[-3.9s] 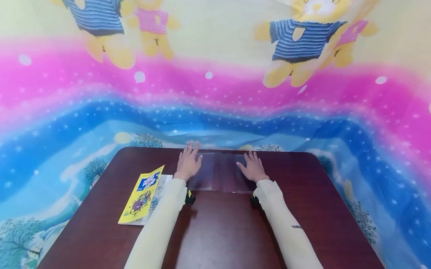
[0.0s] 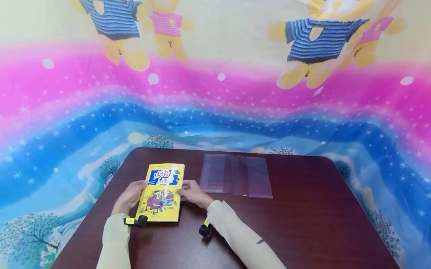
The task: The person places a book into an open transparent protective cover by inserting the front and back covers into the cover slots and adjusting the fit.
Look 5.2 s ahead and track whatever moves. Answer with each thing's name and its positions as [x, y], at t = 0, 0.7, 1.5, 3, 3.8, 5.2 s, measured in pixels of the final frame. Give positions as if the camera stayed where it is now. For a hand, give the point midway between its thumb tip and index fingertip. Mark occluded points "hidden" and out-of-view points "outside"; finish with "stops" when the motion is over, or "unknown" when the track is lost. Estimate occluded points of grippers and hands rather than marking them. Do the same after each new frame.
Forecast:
yellow paperback book: [162, 192] [175, 186] [202, 179] [242, 174] [253, 173] [253, 175]
left hand: [149, 182] [162, 178] [188, 171] [228, 169] [240, 169] [241, 176]
right hand: [176, 189] [192, 181] [219, 174] [259, 168] [270, 168] [265, 172]

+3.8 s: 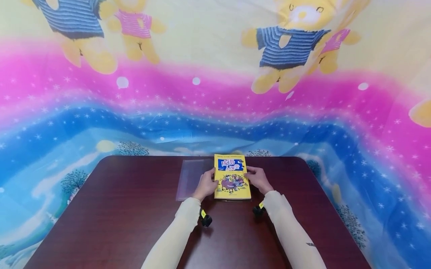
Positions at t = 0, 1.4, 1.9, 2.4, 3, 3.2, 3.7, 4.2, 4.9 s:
yellow paperback book: [232, 176] [232, 179] [231, 179] [231, 179] [230, 178] [229, 177] [227, 179] [225, 178] [222, 178]
left hand: [219, 173] [220, 180] [220, 180] [218, 175] [200, 174] stops
right hand: [248, 171] [244, 175] [243, 175] [246, 174] [242, 164] [236, 160] [219, 161] [210, 166] [207, 169]

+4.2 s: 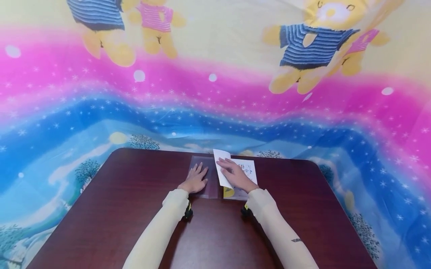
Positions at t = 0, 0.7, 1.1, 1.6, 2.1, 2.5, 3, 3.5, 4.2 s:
right hand: [221, 165] [218, 168] [219, 170] [219, 174] [218, 175] [218, 175] [217, 176] [217, 176] [216, 181]

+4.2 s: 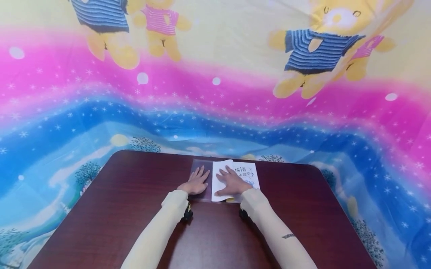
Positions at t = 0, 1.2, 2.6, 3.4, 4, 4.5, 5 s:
right hand: [218, 184] [217, 184] [214, 182] [226, 171] [224, 173] [219, 175] [225, 178]

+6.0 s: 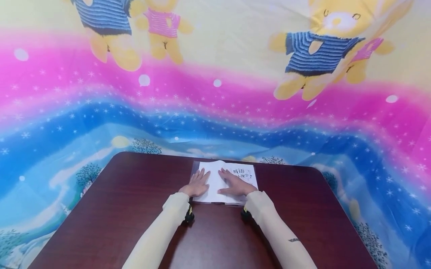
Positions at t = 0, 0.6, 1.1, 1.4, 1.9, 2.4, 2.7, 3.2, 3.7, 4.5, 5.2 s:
right hand: [220, 181] [217, 181] [216, 182] [216, 182] [215, 183] [230, 176] [249, 175] [252, 180] [254, 182] [252, 183] [252, 179]

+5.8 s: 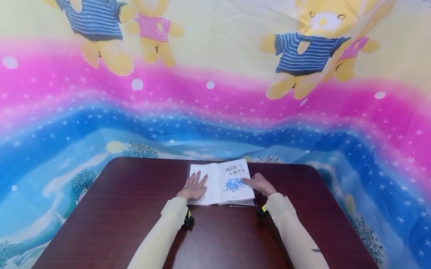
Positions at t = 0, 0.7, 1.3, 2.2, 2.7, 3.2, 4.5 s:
right hand: [247, 182] [247, 183] [249, 183] [248, 183] [245, 182] [239, 177] [244, 170]

